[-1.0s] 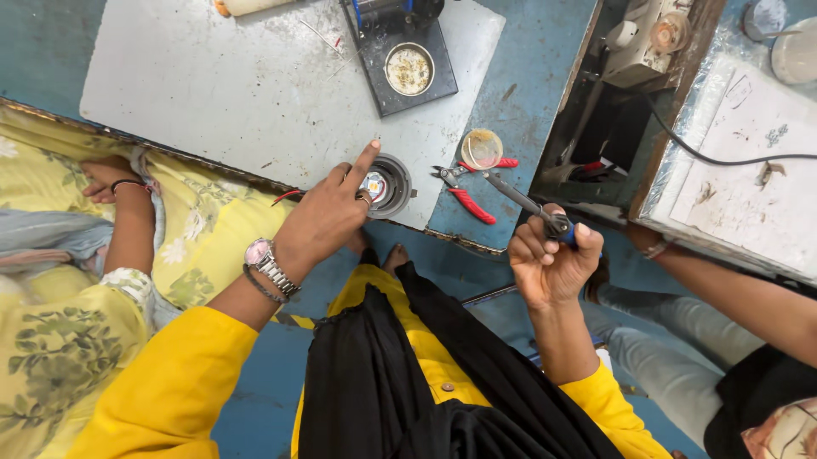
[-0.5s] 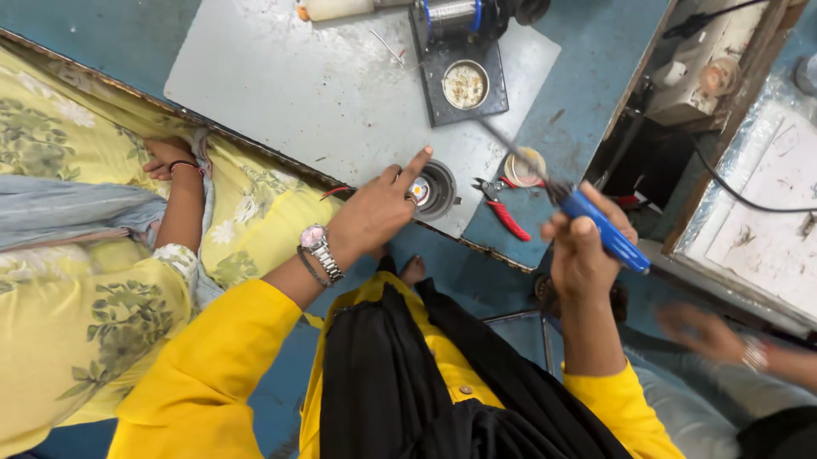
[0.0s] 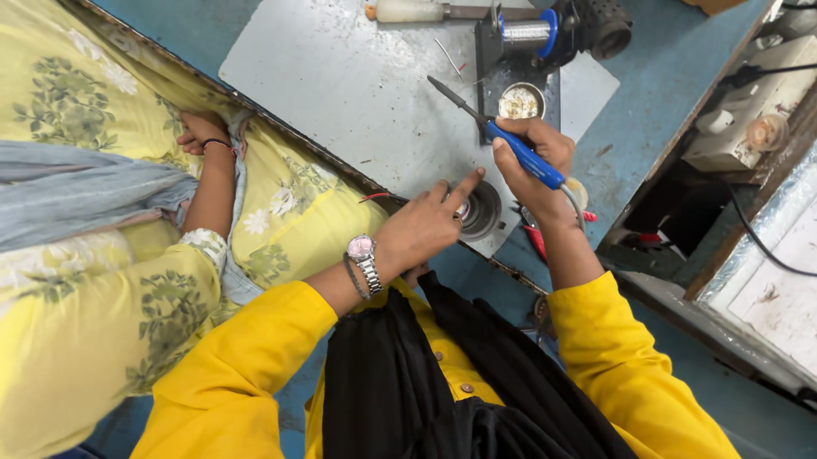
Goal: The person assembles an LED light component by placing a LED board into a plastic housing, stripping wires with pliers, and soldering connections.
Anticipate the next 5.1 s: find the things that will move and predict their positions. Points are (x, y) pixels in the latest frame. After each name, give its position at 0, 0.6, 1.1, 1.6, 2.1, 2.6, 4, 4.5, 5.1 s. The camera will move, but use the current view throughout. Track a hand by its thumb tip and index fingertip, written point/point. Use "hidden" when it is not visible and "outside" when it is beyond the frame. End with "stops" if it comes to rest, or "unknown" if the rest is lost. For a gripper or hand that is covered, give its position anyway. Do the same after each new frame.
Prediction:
blue soldering iron: (500, 136) (489, 128) (486, 129) (522, 133) (626, 264) (585, 275) (559, 271) (569, 274) (580, 279)
left hand: (431, 236)/(436, 224) (438, 229)/(436, 223) (442, 226)/(437, 223) (439, 226)/(436, 222) (448, 230)/(455, 214) (457, 237)/(462, 218) (457, 234)/(460, 221) (457, 234)/(463, 216) (463, 236)/(466, 217)
right hand: (501, 142)/(504, 126) (488, 133)/(490, 117) (484, 135)/(487, 118) (533, 141)/(532, 127) (651, 276)/(634, 264) (593, 278)/(591, 268) (557, 273)/(561, 258) (570, 276)/(572, 261) (582, 279)/(579, 267)

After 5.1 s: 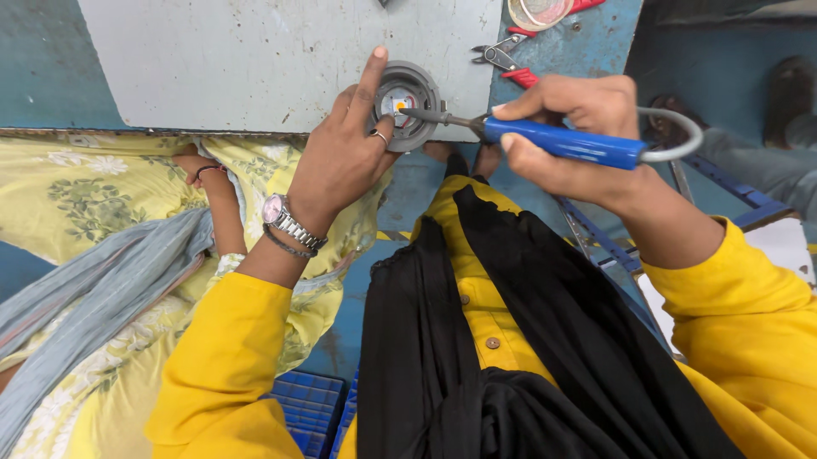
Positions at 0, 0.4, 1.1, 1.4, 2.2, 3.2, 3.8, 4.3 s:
blue soldering iron: (511, 131) (504, 134) (496, 133) (495, 133) (494, 136) (510, 133) (556, 119) outside
right hand: (508, 133)/(504, 114) (504, 137)/(500, 117) (489, 141)/(488, 114) (489, 142)/(487, 112) (486, 146)/(484, 117) (505, 141)/(503, 112) (552, 121)/(548, 94) (751, 27)/(733, 34)

